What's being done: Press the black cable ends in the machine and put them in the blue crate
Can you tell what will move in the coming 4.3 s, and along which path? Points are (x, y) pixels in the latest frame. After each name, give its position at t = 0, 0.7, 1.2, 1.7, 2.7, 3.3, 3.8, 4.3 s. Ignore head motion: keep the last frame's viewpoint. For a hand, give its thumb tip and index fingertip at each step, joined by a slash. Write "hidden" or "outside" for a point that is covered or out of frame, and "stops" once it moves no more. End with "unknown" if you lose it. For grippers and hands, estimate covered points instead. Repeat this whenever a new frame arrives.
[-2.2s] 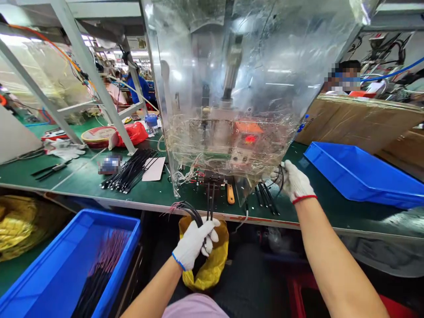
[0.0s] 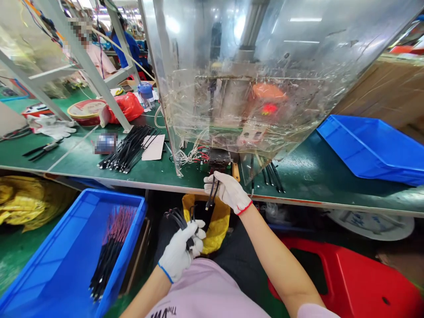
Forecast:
bunch of black cables with red wire ends: (184, 226) (182, 232) (195, 238) (113, 256) (99, 261) hidden hidden hidden
pair of black cables: (213, 193) (213, 187) (213, 187) (213, 187) (213, 187) (217, 184) (217, 187) (203, 221)
left hand: (197, 224)/(201, 224) (195, 249)/(191, 262) (191, 250)/(188, 263) (131, 263)/(127, 277) (208, 188)/(206, 179) (226, 200)/(221, 204) (225, 206)/(224, 203) (195, 249)/(193, 259)
right hand: (215, 172)/(211, 178) (206, 206)/(204, 211) unknown

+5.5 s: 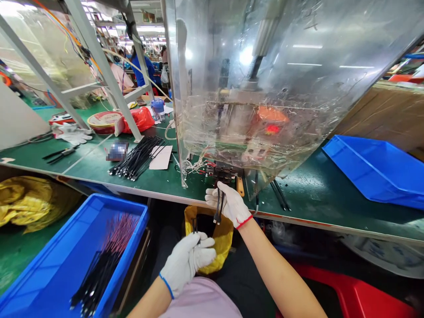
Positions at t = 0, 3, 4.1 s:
pair of black cables: (195, 231) (198, 201) (190, 235)
pair of black cables: (219, 206) (220, 197) (180, 250)
pair of black cables: (281, 196) (281, 194) (217, 228)
left hand: (201, 233)/(203, 238) (225, 214)/(223, 221) (195, 250)/(194, 256)
right hand: (217, 183)/(214, 193) (277, 173)/(276, 177) (214, 218)/(215, 213)

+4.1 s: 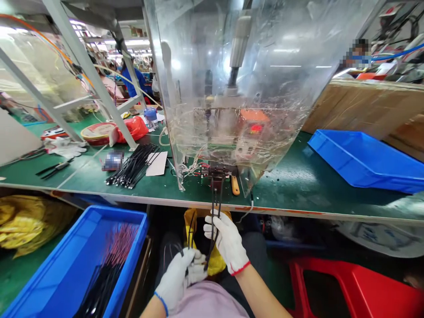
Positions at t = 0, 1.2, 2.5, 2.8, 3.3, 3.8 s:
pair of black cables: (190, 237) (179, 233) (186, 248) (185, 246) (192, 252) (152, 258)
pair of black cables: (181, 252) (188, 234) (203, 250) (201, 250) (200, 254) (155, 260)
pair of black cables: (215, 225) (214, 204) stops
left hand: (196, 250)/(195, 257) (194, 234)/(197, 234) (198, 267)/(195, 283) (196, 266)/(194, 282) (195, 269)/(191, 285) (169, 281)/(168, 299)
right hand: (211, 216)/(212, 212) (213, 184)/(210, 193) (210, 227)/(204, 231) (209, 223)/(204, 227) unknown

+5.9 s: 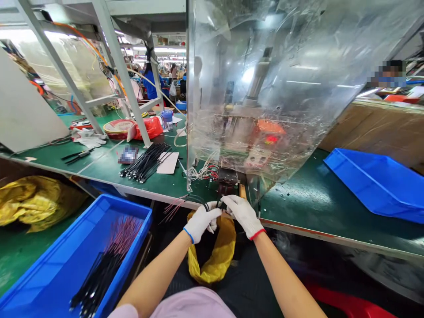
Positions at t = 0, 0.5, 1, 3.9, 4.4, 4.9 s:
pair of black cables: (195, 201) (203, 218) (183, 250) hidden hidden hidden
pair of black cables: (197, 203) (205, 220) (186, 252) hidden hidden hidden
pair of black cables: hidden (223, 203) (208, 240) hidden hidden hidden
left hand: (222, 210)/(222, 206) (221, 234)/(220, 242) (192, 289)/(189, 297) unknown

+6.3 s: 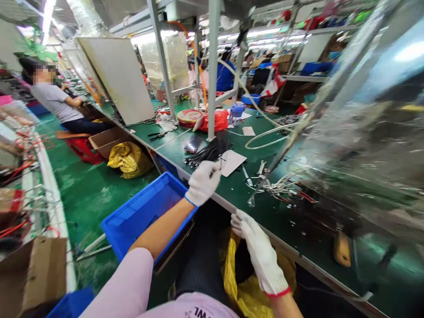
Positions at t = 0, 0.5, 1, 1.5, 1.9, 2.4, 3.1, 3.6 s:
pair of black cables: (216, 168) (234, 263) (230, 254) (221, 248) (213, 216) (221, 218) (220, 223) (215, 224)
black cable with red wire ends: hidden hidden hidden (149, 215) (194, 228) (211, 225) (211, 229) (206, 236)
left hand: (215, 170)/(218, 170) (164, 226)/(167, 223) (165, 219)/(163, 217) (155, 204)/(156, 206) (195, 215)/(198, 215) (208, 225)/(211, 226) (209, 224)/(216, 226) (195, 241)/(212, 258)
right hand: (242, 222)/(237, 213) (236, 265)/(233, 263) (225, 265)/(226, 259) (219, 258)/(219, 253) (208, 224)/(207, 221) (217, 230)/(214, 225) (210, 238)/(208, 234) (211, 216)/(212, 214)

